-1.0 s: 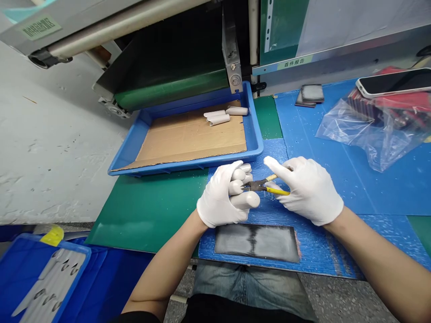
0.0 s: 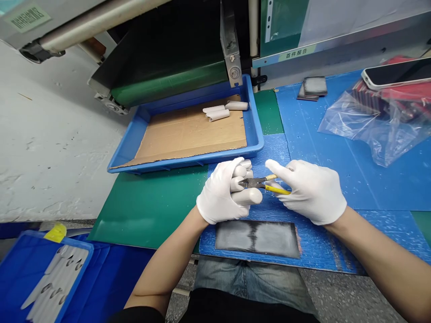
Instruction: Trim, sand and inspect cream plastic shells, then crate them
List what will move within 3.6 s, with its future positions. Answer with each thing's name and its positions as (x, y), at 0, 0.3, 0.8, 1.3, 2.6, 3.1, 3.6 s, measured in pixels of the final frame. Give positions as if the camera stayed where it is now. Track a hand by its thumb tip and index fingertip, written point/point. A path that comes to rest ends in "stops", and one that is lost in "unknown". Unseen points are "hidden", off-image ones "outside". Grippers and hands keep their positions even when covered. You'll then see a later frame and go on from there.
yellow-handled cutting pliers: (265, 184) (272, 174) (274, 182) (274, 183) (305, 143) (306, 147) (306, 147)
bunch of three cream plastic shells: (240, 185) (238, 183) (233, 180) (233, 179) (208, 177) (244, 215) (251, 201)
left hand: (248, 193)/(247, 159) (244, 192)/(243, 158) (241, 187)/(235, 153) (238, 189)/(233, 153) (200, 184)/(226, 156) unknown
right hand: (277, 177)/(269, 163) (279, 172)/(274, 153) (278, 176)/(270, 153) (282, 176)/(270, 157) (299, 152)/(320, 145) (252, 210)/(241, 221) (259, 204)/(253, 197)

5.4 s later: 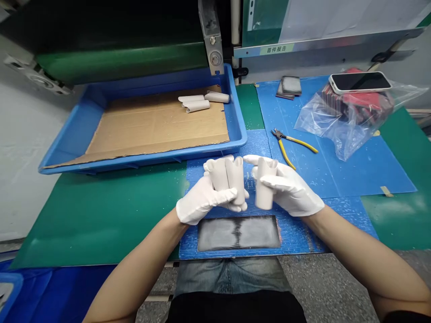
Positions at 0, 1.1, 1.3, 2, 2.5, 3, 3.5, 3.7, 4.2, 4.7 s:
bunch of three cream plastic shells: (237, 182) (245, 185) (244, 183) (243, 180) (244, 197) (246, 190) (249, 192) (249, 195) (247, 188) (248, 197)
left hand: (241, 192)/(243, 185) (251, 202)/(243, 189) (250, 193)/(244, 182) (250, 196)/(244, 175) (241, 201)/(241, 186) (244, 196)/(240, 193) (246, 199)/(240, 197) (242, 196)/(242, 195) (253, 207)/(249, 192) (242, 199)/(238, 202)
right hand: (257, 180)/(246, 160) (240, 193)/(245, 181) (239, 200)/(242, 177) (242, 192)/(244, 177) (243, 199)/(237, 182) (240, 201)/(241, 184) (240, 202)/(241, 187) (242, 201)/(240, 187) (241, 202)/(243, 186) (244, 202)/(239, 187)

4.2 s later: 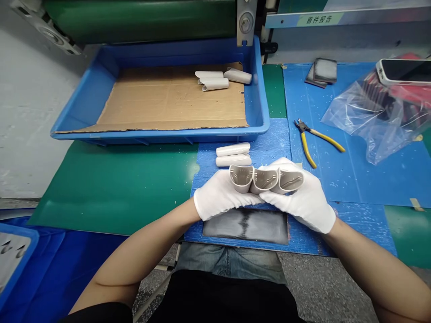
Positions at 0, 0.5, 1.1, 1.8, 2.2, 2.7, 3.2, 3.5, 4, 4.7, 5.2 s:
bunch of three cream plastic shells: (265, 180) (267, 190) (268, 193) (274, 190) (266, 188) (261, 189) (258, 191) (255, 195) (252, 198) (262, 193) (269, 192)
left hand: (270, 202)/(265, 185) (259, 191)/(253, 194) (260, 195)/(262, 183) (260, 191)/(254, 188) (255, 187)/(252, 189) (257, 193)/(254, 191) unknown
right hand: (257, 194)/(262, 177) (261, 194)/(259, 178) (264, 193)/(258, 178) (262, 195)/(257, 176) (257, 190)/(257, 177) (255, 192)/(256, 181) (257, 193)/(256, 182) (259, 196)/(254, 181) (256, 200)/(256, 183) (261, 191)/(258, 179) (259, 194)/(254, 177)

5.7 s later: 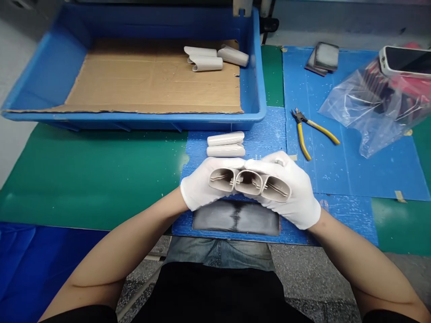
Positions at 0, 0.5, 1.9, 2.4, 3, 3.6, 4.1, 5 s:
yellow-handled cutting pliers: (307, 127) (307, 127) (307, 127) (307, 127) (307, 127) (307, 127) (306, 127) (328, 104)
bunch of three cream plastic shells: (249, 183) (241, 183) (263, 207) (261, 197) (237, 153) (236, 161) (245, 165) (245, 165)
left hand: (240, 183)/(240, 187) (246, 185)/(244, 185) (262, 215)/(277, 178) (262, 213)/(286, 161) (231, 160)/(238, 131) (236, 186)/(236, 131) (238, 166)/(236, 124) (214, 75)/(206, 63)
right hand: (248, 182)/(244, 165) (245, 188)/(244, 163) (257, 219)/(282, 144) unknown

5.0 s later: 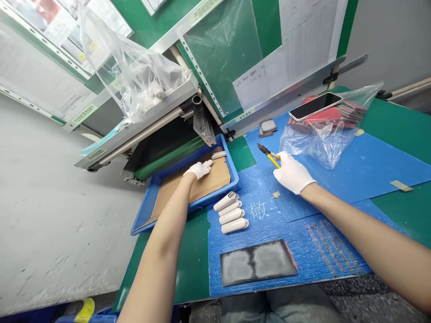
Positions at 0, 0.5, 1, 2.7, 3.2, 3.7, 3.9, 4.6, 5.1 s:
yellow-handled cutting pliers: (271, 156) (245, 196) (244, 206) (264, 166) (270, 167) (267, 170) stops
pair of cream plastic shells: (204, 167) (222, 208) (222, 212) hidden hidden (232, 221) (229, 215) (233, 209) (236, 210)
left hand: (212, 170)/(207, 167) (232, 218)/(228, 204) (233, 215)/(221, 206) unknown
right hand: (279, 170)/(277, 159) (256, 198)/(242, 182) (255, 204)/(239, 189) (266, 176)/(266, 162) (267, 172)/(276, 156) (239, 225)/(224, 226) (235, 217)/(224, 200) (236, 219)/(232, 194) (238, 222)/(237, 203)

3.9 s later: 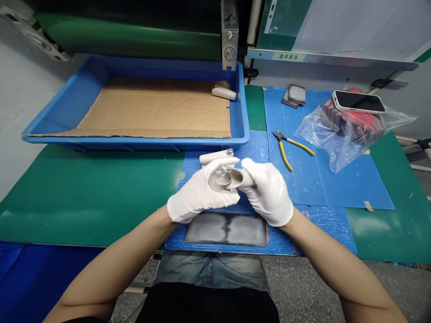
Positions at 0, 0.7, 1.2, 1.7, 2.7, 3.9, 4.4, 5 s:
pair of cream plastic shells: (232, 179) (241, 174) (242, 177) (244, 179) (244, 182) (246, 193) (242, 197) (237, 202)
left hand: (241, 197)/(243, 166) (240, 185)/(236, 167) (238, 189)/(236, 169) (239, 195)/(236, 169) (238, 196)/(236, 171) (235, 208)/(237, 181) unknown
right hand: (240, 184)/(237, 159) (241, 188)/(250, 156) (241, 192)/(249, 169) (242, 195)/(250, 171) (238, 196)/(245, 184) (240, 201)/(243, 188) (242, 202)/(243, 185) (246, 208)/(244, 186)

